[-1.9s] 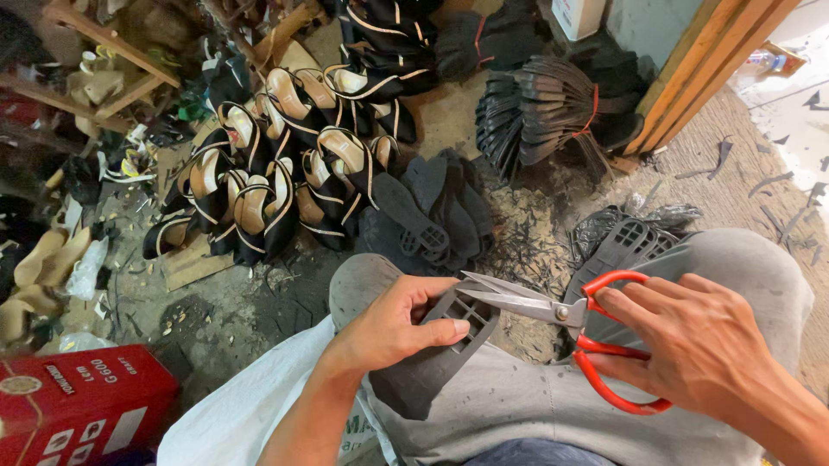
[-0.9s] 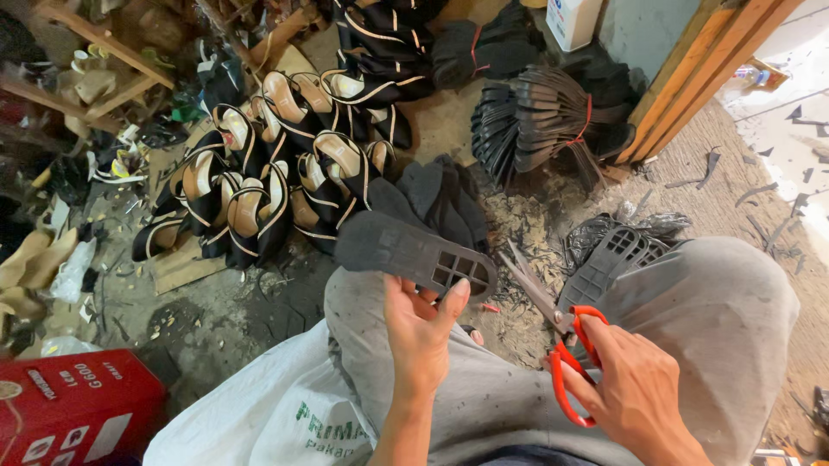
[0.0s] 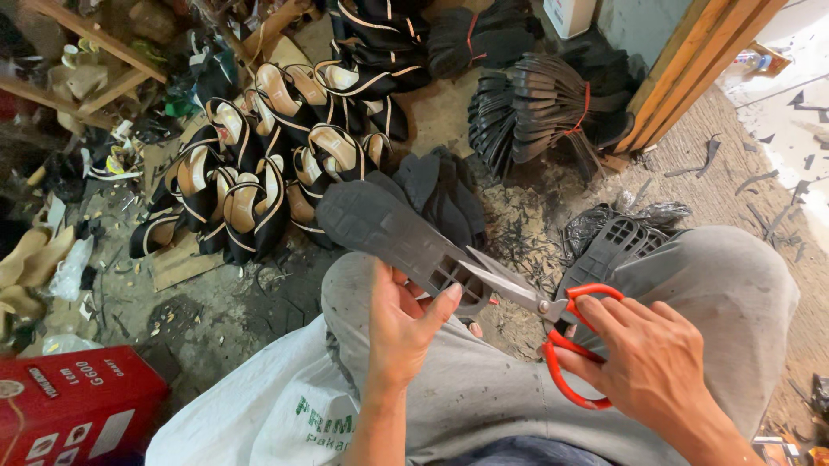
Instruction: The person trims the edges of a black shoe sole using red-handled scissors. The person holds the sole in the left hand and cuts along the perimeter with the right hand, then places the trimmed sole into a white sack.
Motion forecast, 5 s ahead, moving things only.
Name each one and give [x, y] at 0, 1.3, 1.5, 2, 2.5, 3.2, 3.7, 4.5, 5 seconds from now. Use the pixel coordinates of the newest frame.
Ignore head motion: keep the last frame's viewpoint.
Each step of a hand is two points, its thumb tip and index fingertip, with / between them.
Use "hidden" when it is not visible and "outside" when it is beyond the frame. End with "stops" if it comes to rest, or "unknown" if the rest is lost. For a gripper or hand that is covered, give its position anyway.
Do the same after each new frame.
red-handled scissors: [552, 311] [538, 303] [539, 307] [537, 304] [531, 301] [537, 311] [531, 299] [534, 294] [549, 297]
black rubber shoe sole: [402, 243] [416, 264] [408, 262] [420, 270] [443, 287] [439, 292] [452, 307] [458, 315] [437, 328]
left hand: [457, 293]/[417, 239] [442, 289]/[416, 262] [430, 282]/[403, 258] [417, 276]/[408, 259] [440, 288]/[426, 270] [430, 284]/[411, 267] [449, 299]/[427, 259] [456, 306]/[437, 261] [437, 318]/[438, 264]
right hand: [555, 348]/[584, 312] [539, 346]/[568, 311] [538, 347]/[565, 308] [538, 345]/[564, 309] [527, 342]/[557, 306] [529, 353]/[559, 314] [533, 342]/[561, 306] [533, 339]/[565, 302] [558, 343]/[581, 289]

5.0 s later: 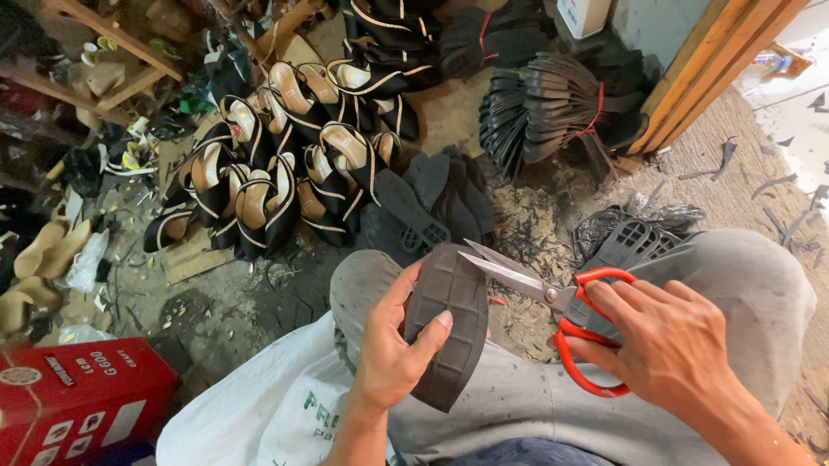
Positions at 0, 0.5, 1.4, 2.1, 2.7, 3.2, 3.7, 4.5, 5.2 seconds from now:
red-handled scissors: [558, 298] [562, 303] [594, 281] [532, 298] [543, 310] [541, 305] stops
black rubber shoe sole: [446, 326] [432, 338] [359, 159] [408, 285] [403, 265] [414, 270] [417, 269] [428, 262] [433, 261]
left hand: [446, 317]/[447, 263] [434, 336]/[451, 270] [359, 250]/[319, 225] [457, 286]/[385, 249] [447, 283]/[390, 222] [455, 292]/[412, 234] [462, 295]/[415, 227] [468, 299]/[433, 247] [444, 285]/[432, 251]
right hand: [567, 344]/[591, 291] [576, 347]/[599, 296] [586, 317]/[616, 303] [528, 340]/[558, 291] [541, 354]/[573, 309] [539, 350]/[571, 311] [543, 346]/[572, 300] stops

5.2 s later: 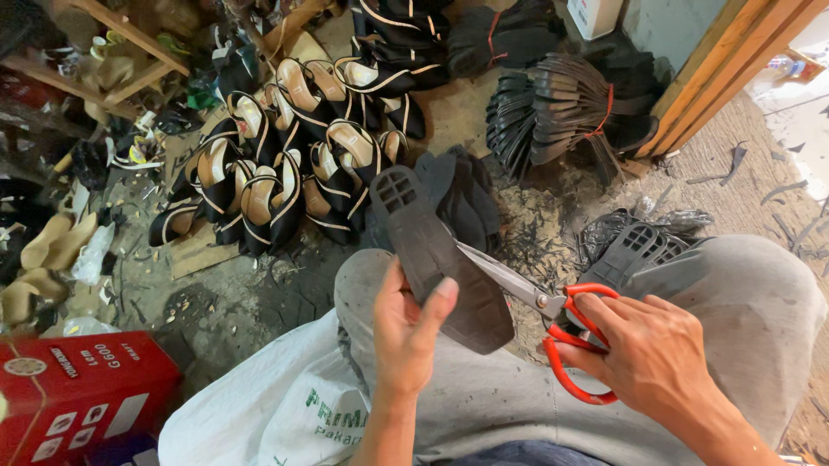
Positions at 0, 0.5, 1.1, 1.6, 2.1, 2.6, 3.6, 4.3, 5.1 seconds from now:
red-handled scissors: [551, 306] [545, 308] [547, 308] [561, 297] [641, 270] [812, 306] [717, 287] [583, 329] [563, 309]
black rubber shoe sole: [438, 261] [445, 276] [455, 277] [457, 280] [437, 251] [410, 208] stops
black rubber shoe sole: [620, 259] [620, 259] [620, 259] [620, 259] [620, 259] [620, 259] [548, 228] [454, 285] [461, 284]
left hand: [450, 286]/[437, 251] [431, 271]/[426, 257] [452, 287]/[415, 251] [458, 290]/[421, 260] [409, 240]/[380, 212] [615, 243]/[600, 227] [577, 227]/[575, 229] [439, 263]/[434, 251] [451, 277]/[447, 261]
right hand: [550, 349]/[577, 305] [546, 350]/[576, 315] [555, 350]/[571, 304] [567, 339]/[593, 293] [621, 299]/[627, 276] [787, 330]/[756, 301] [689, 288]/[688, 274] [580, 363]/[603, 331] [560, 346]/[589, 310]

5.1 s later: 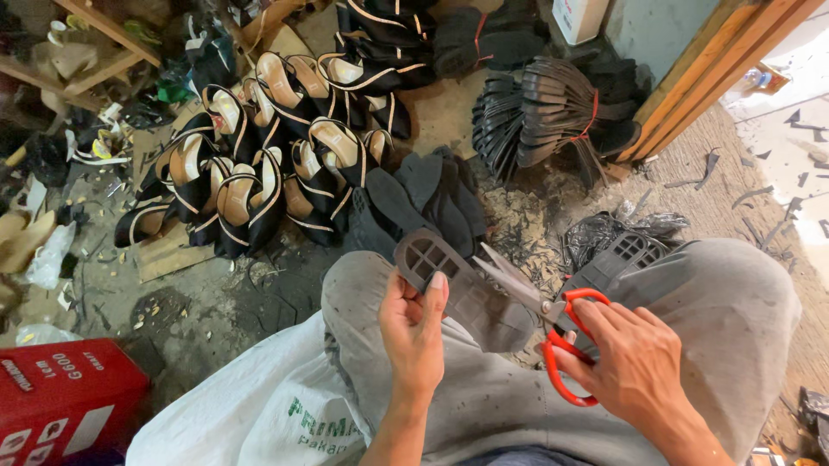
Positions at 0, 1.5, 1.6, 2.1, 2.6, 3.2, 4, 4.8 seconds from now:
red-handled scissors: [552, 312] [561, 315] [554, 312] [599, 288] [556, 310] [523, 306] [532, 318] [533, 324]
black rubber shoe sole: [462, 291] [453, 357] [457, 363] [435, 335] [411, 276] [387, 287] [401, 268] [396, 270]
left hand: [441, 280]/[436, 263] [455, 323]/[475, 290] [460, 328]/[480, 299] [435, 279]/[440, 247] [441, 278]/[391, 237] [456, 290]/[381, 241] [459, 309]/[408, 235] [428, 291]/[407, 268]
right hand: [548, 348]/[577, 312] [578, 357]/[593, 308] [569, 355]/[587, 304] [600, 329]/[626, 294] [543, 346]/[567, 317] [516, 347]/[549, 304] [532, 358]/[552, 305] [531, 364]/[553, 320]

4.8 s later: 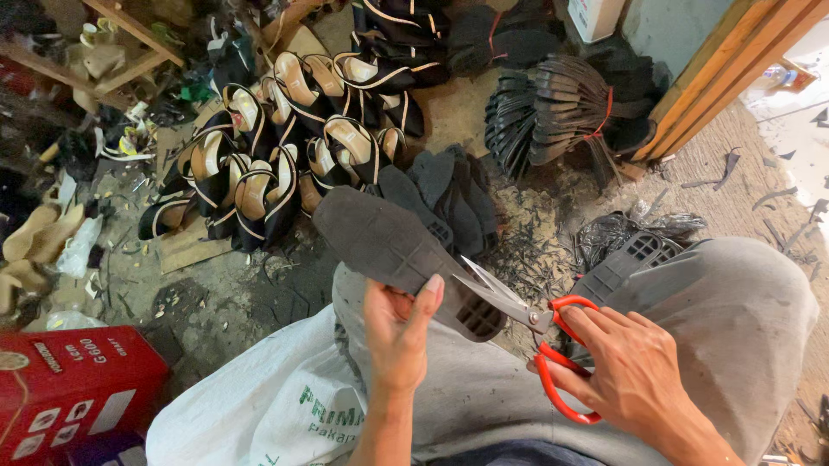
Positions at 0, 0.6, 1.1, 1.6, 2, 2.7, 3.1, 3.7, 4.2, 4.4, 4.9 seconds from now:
red-handled scissors: [541, 321] [538, 314] [534, 300] [535, 306] [540, 307] [537, 302] [538, 301] [562, 297] [558, 304] [559, 309] [616, 275]
black rubber shoe sole: [404, 259] [403, 264] [438, 278] [440, 285] [443, 292] [458, 308] [459, 318] [443, 334] [435, 351] [435, 353] [380, 172]
left hand: [437, 285]/[416, 262] [437, 291]/[422, 279] [463, 305]/[448, 290] [440, 292]/[434, 273] [440, 294]/[437, 279] [450, 303]/[454, 292] [453, 308]/[457, 294] [438, 322]/[447, 257] [437, 341]/[456, 280] [433, 342]/[453, 280] [361, 248]/[327, 225]
right hand: [539, 361]/[562, 317] [540, 353]/[564, 314] [534, 346]/[563, 306] [529, 345]/[559, 304] [532, 349]/[562, 310] [534, 347]/[566, 310] [536, 347]/[564, 305] [567, 339]/[592, 293] [571, 350]/[591, 296] [581, 353]/[598, 304] [601, 314]/[625, 302]

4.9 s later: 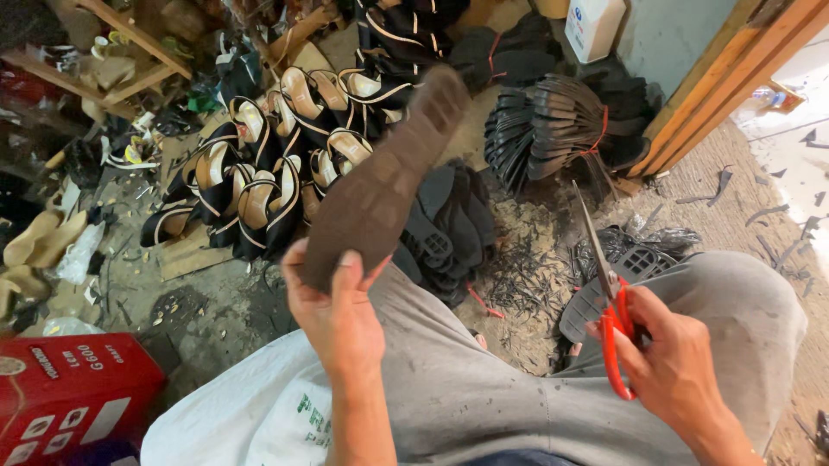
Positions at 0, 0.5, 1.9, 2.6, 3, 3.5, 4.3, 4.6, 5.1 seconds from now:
red-handled scissors: [611, 287] [527, 319] [530, 321] [526, 320] [532, 326] [544, 316] [823, 290] outside [757, 284]
black rubber shoe sole: [382, 184] [364, 285] [411, 277] [420, 282] [427, 284] [426, 285] [433, 202] stops
black rubber shoe sole: [619, 280] [619, 280] [619, 280] [619, 280] [619, 280] [619, 280] [619, 280] [619, 280] [600, 265]
left hand: [363, 257]/[330, 235] [430, 284]/[392, 273] [431, 292]/[417, 274] [441, 300]/[428, 279] [444, 302]/[436, 281] [448, 301]/[440, 276] [605, 256]/[593, 231] [610, 322]/[588, 271] [605, 247]/[591, 245]
right hand: [597, 326]/[620, 314] [519, 357]/[552, 316] [529, 364]/[559, 325] [523, 362]/[558, 329] [532, 371]/[549, 325] [546, 354]/[568, 313] [801, 314]/[752, 295] [796, 319]/[778, 302] [726, 295]/[723, 288]

